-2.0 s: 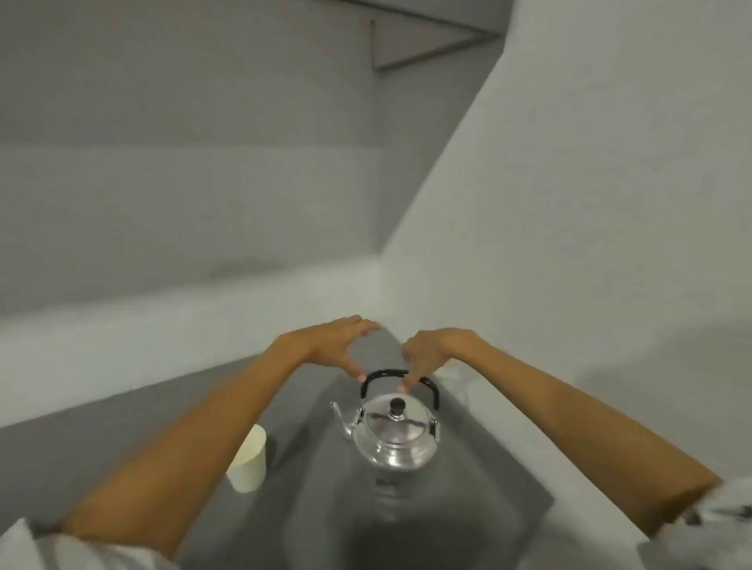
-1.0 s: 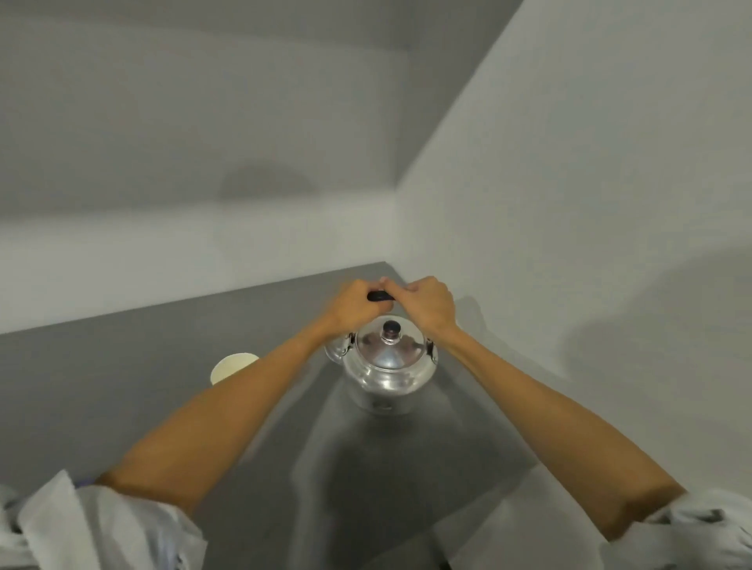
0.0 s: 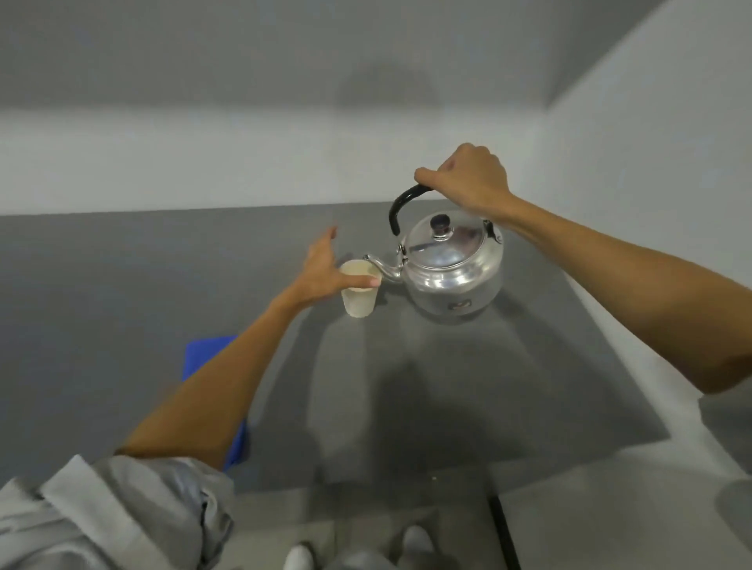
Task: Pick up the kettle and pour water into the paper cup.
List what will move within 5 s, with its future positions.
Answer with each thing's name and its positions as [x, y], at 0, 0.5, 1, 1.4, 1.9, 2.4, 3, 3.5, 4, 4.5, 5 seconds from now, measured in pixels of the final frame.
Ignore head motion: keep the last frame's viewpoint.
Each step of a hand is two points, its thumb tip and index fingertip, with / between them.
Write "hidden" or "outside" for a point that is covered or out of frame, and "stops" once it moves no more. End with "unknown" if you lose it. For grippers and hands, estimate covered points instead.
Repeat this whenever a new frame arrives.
silver kettle with black handle: [452, 266] [465, 261] [467, 258] [464, 253] [465, 249] [468, 246] stops
left hand: [378, 282]/[334, 229] [386, 305]/[351, 272] [379, 305]/[348, 273] stops
right hand: [422, 178]/[457, 183] [428, 184]/[460, 190] [427, 184]/[461, 190] [425, 176]/[458, 182] [426, 172]/[459, 179] [426, 166]/[461, 175] [427, 167]/[461, 175] [426, 165]/[462, 174] [424, 165]/[460, 175] stops

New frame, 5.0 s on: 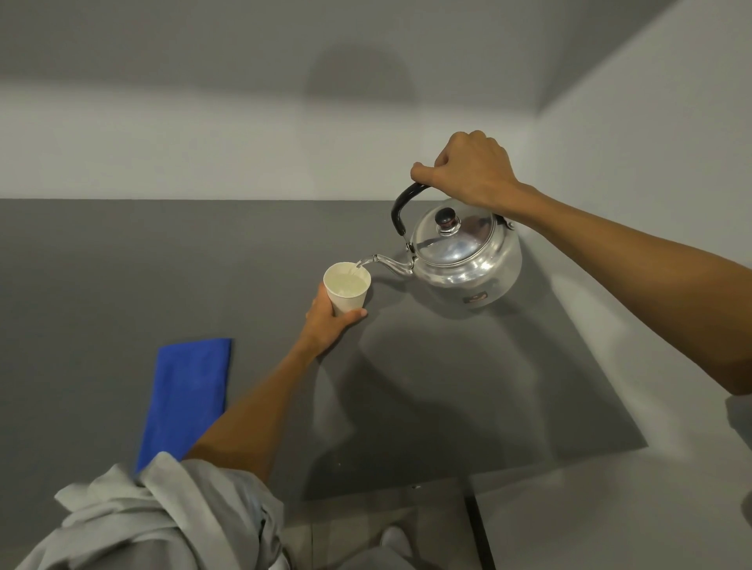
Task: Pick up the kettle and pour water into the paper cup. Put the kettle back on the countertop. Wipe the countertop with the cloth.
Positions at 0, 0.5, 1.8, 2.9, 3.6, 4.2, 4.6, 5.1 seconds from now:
silver kettle with black handle: [466, 254] [469, 250] [500, 349] [506, 350] [499, 344] stops
folded blue cloth: [186, 397] [186, 397] [186, 397] [186, 397] [186, 397] [186, 397] [191, 412] [268, 401]
left hand: [367, 311]/[336, 276] [367, 312]/[337, 277] [521, 259]/[514, 294] [526, 262]/[516, 291] [505, 250]/[492, 262] [186, 424]/[155, 403] [188, 450]/[154, 447] [257, 441]/[247, 443]
right hand: [418, 167]/[456, 180] [430, 162]/[468, 173] [533, 269]/[555, 299] [548, 269]/[560, 311] [513, 225]/[520, 248] [225, 343]/[237, 327] [206, 349]/[219, 340] [281, 342]/[284, 334]

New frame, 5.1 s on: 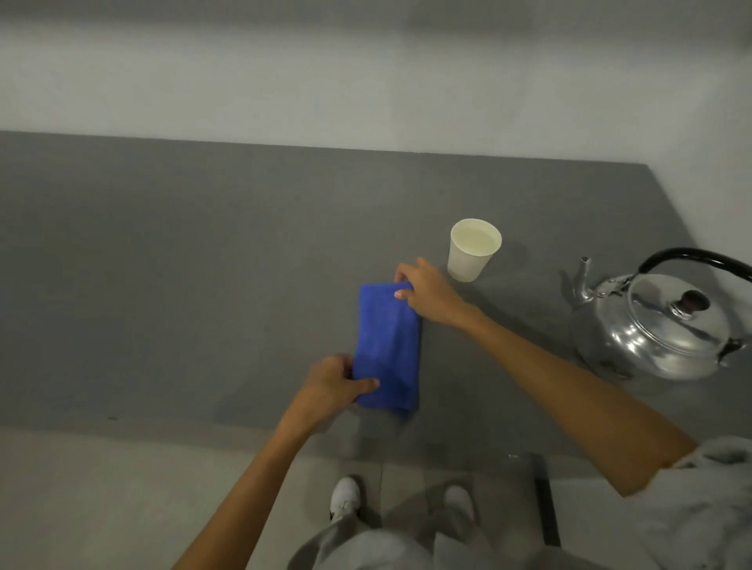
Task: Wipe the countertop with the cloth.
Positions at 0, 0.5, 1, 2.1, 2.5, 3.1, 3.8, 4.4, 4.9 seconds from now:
folded blue cloth: [388, 346] [388, 347] [422, 334] [452, 346] [494, 397] [522, 329] [544, 378] [525, 318] [506, 417]
left hand: [378, 379]/[365, 379] [332, 319]/[323, 293] [336, 324]/[328, 295] [337, 324]/[328, 296] [350, 328]/[329, 298] stops
right hand: [398, 292]/[401, 285] [353, 334]/[370, 302] [408, 324]/[398, 294] [425, 331]/[431, 299] [468, 377]/[471, 342] [499, 315]/[507, 283] [517, 355]/[534, 319] [500, 303]/[516, 273] [478, 403]/[485, 358]

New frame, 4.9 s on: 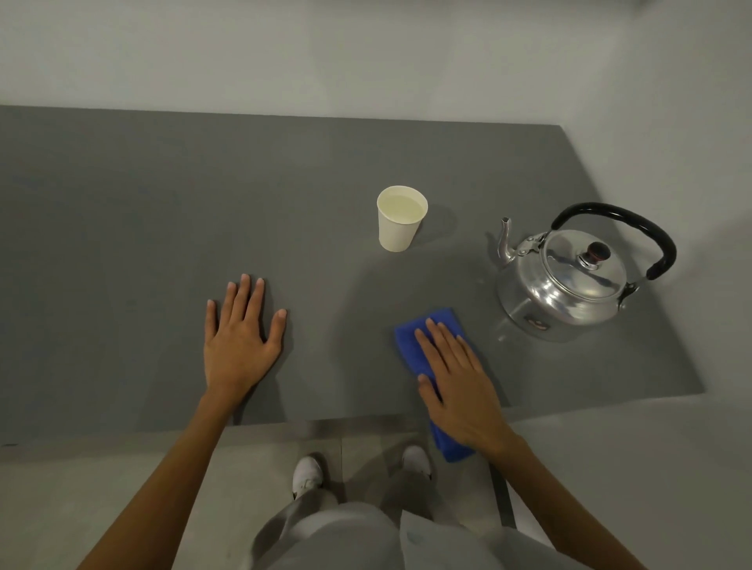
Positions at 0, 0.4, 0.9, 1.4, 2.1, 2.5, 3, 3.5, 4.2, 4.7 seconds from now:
folded blue cloth: [444, 383] [463, 322] [414, 348] [455, 314] [481, 340] [401, 351] [419, 321] [414, 366] [345, 325] [358, 378]
left hand: [280, 313]/[256, 280] [281, 313]/[256, 282] [282, 313]/[257, 281] [282, 314]/[257, 281] [282, 313]/[256, 282] [281, 313]/[257, 281] [280, 314]/[256, 281] [280, 314]/[256, 282] [355, 300]/[338, 271] [389, 365]/[375, 324]
right hand: [418, 373]/[422, 328] [440, 302]/[450, 267] [382, 339]/[384, 300] [430, 299]/[432, 265] [452, 328]/[443, 293] [368, 342]/[368, 305] [394, 299]/[400, 267] [388, 353]/[384, 315] [396, 320]/[394, 290] [406, 313]/[402, 283]

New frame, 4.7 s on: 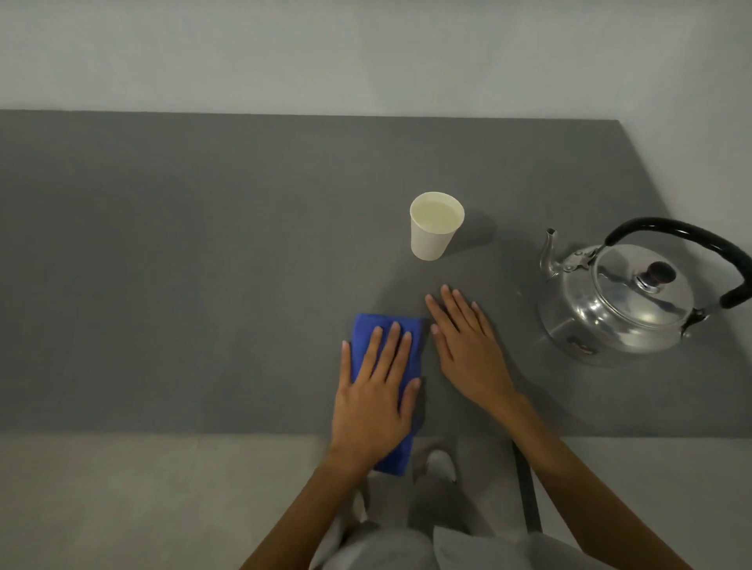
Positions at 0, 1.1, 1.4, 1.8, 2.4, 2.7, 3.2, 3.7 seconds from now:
folded blue cloth: [383, 391] [254, 383] [299, 305] [388, 373] [316, 304] [327, 371] [324, 380] [269, 336]
left hand: [416, 380]/[403, 336] [280, 365]/[262, 324] [324, 284]/[304, 251] [424, 363]/[416, 321] [346, 286]/[337, 251] [365, 359]/[356, 316] [324, 405]/[282, 384] [271, 366]/[246, 357]
right hand: [436, 325]/[433, 293] [433, 328]/[433, 293] [432, 328]/[434, 296] [434, 329]/[435, 297] [433, 328]/[434, 295] [418, 321]/[427, 293] [310, 326]/[329, 318] [269, 277]/[263, 271]

